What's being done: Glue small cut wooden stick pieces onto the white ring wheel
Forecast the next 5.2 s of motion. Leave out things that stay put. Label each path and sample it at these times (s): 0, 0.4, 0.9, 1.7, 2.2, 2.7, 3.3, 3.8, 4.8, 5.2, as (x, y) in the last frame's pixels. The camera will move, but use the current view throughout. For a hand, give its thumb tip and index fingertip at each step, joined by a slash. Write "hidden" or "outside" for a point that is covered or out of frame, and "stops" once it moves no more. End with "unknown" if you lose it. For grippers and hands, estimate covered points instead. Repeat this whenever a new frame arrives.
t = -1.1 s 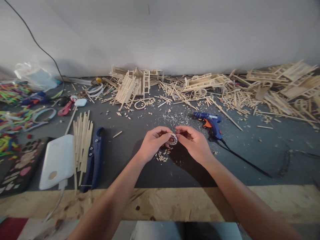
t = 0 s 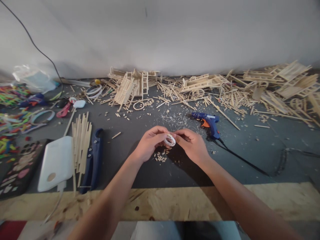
white ring wheel: (170, 140) (171, 141) (172, 143) (172, 146) (172, 144) (170, 143) (167, 140) (168, 143) (165, 139) (163, 138)
left hand: (168, 134)/(168, 135) (169, 136)/(170, 136) (171, 137)/(170, 137) (173, 139)/(172, 140) (170, 137)/(172, 138) (169, 136)/(170, 137) (166, 133)/(166, 134) (169, 136)/(169, 137) (163, 131)/(164, 132) (162, 131)/(162, 131)
right hand: (173, 136)/(172, 136) (176, 134)/(174, 134) (183, 127)/(182, 128) (192, 121)/(193, 125) (193, 122)/(194, 124) (174, 139)/(173, 137) (180, 134)/(187, 141) (192, 125)/(195, 131) (176, 138)/(175, 127) (175, 139)/(174, 146)

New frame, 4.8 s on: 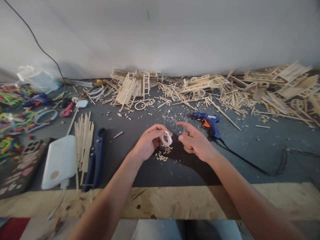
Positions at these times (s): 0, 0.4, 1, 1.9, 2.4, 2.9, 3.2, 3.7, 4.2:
white ring wheel: (166, 138) (164, 137) (167, 140) (156, 130) (158, 131) (162, 135) stops
left hand: (165, 131)/(165, 131) (164, 130)/(164, 130) (166, 132)/(166, 133) (153, 125)/(153, 124) (155, 125)/(156, 125) (160, 128)/(160, 128) stops
right hand: (178, 137)/(176, 127) (177, 138)/(176, 145) (193, 124)/(197, 134) (174, 148)/(171, 149) (194, 123)/(196, 130) (193, 127)/(201, 136) (186, 130)/(190, 137) (184, 132)/(180, 120) (186, 127)/(183, 121)

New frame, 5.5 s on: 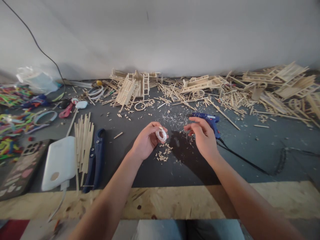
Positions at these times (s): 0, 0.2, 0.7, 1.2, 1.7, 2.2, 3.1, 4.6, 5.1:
white ring wheel: (161, 134) (161, 134) (165, 132) (169, 134) (164, 129) (162, 126) (166, 130) stops
blue hot glue gun: (210, 120) (210, 120) (210, 120) (210, 120) (210, 120) (221, 114) (197, 127) (195, 130) (195, 129)
left hand: (159, 128)/(160, 128) (160, 127)/(160, 128) (162, 126)/(163, 127) (167, 128)/(168, 128) (160, 124)/(161, 123) (158, 123)/(159, 121) (164, 124)/(164, 126) stops
right hand: (192, 124)/(188, 121) (188, 125)/(189, 121) (199, 120)/(195, 119) (186, 127)/(184, 126) (216, 117)/(219, 120) (217, 120)/(219, 118) (188, 134)/(187, 131) (185, 134)/(190, 141) (184, 134)/(191, 141)

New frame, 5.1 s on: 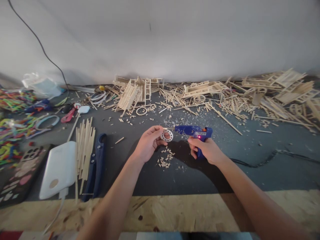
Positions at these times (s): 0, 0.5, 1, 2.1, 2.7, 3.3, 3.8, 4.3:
white ring wheel: (167, 135) (168, 137) (162, 131) (170, 140) (172, 143) stops
blue hot glue gun: (198, 135) (209, 129) stops
left hand: (164, 129)/(164, 131) (164, 131)/(165, 132) (158, 126)/(158, 128) (168, 134)/(168, 135) (171, 136)/(172, 137) stops
right hand: (187, 139)/(193, 147) (199, 132)/(202, 134) unknown

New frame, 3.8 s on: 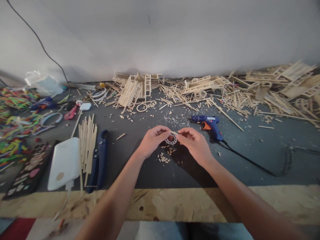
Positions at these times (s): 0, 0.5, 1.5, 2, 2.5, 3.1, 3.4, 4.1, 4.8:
white ring wheel: (171, 138) (172, 139) (172, 140) (172, 140) (172, 140) (170, 135) (169, 134) (167, 130) (167, 129)
blue hot glue gun: (210, 124) (210, 124) (210, 124) (210, 124) (210, 124) (210, 124) (210, 125) (215, 122) (199, 132)
left hand: (171, 133)/(171, 133) (172, 134)/(172, 134) (172, 134)/(172, 135) (172, 134)/(172, 135) (172, 134)/(173, 135) (169, 129)/(169, 131) (167, 129)/(168, 131) (164, 126)/(164, 128) (163, 125)/(163, 128)
right hand: (177, 136)/(178, 134) (178, 135)/(178, 138) (177, 136)/(178, 140) (178, 135)/(178, 140) (178, 135)/(179, 140) (201, 124)/(198, 127) (211, 129)/(216, 127) (204, 129)/(205, 125) (188, 137)/(191, 139)

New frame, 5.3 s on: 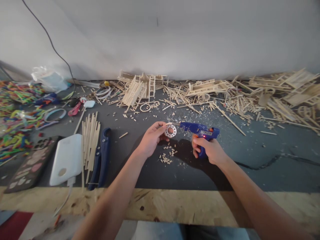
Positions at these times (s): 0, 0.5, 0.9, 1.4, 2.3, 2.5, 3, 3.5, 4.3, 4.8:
white ring wheel: (170, 130) (170, 130) (171, 131) (170, 131) (170, 130) (170, 130) (171, 131) (174, 137) (176, 139) (176, 140)
blue hot glue gun: (202, 134) (202, 134) (206, 129) (213, 130) stops
small cut wooden stick piece: hidden hidden hidden hidden hidden (172, 150) (175, 150) (183, 135) stops
left hand: (167, 125)/(167, 128) (167, 125)/(167, 129) (168, 126)/(168, 129) (167, 126)/(166, 128) (168, 126)/(167, 128) (168, 126)/(166, 128) (168, 126)/(167, 128) (173, 131)/(173, 133) (175, 133)/(175, 134) (176, 134)/(176, 135)
right hand: (192, 139)/(195, 142) (192, 139)/(195, 143) (195, 134)/(198, 138) (214, 131)/(211, 132) (176, 151)/(172, 150) (173, 152)/(170, 150) (176, 149)/(175, 150) (184, 137)/(183, 136) (183, 139)/(184, 138) (183, 139)/(184, 139)

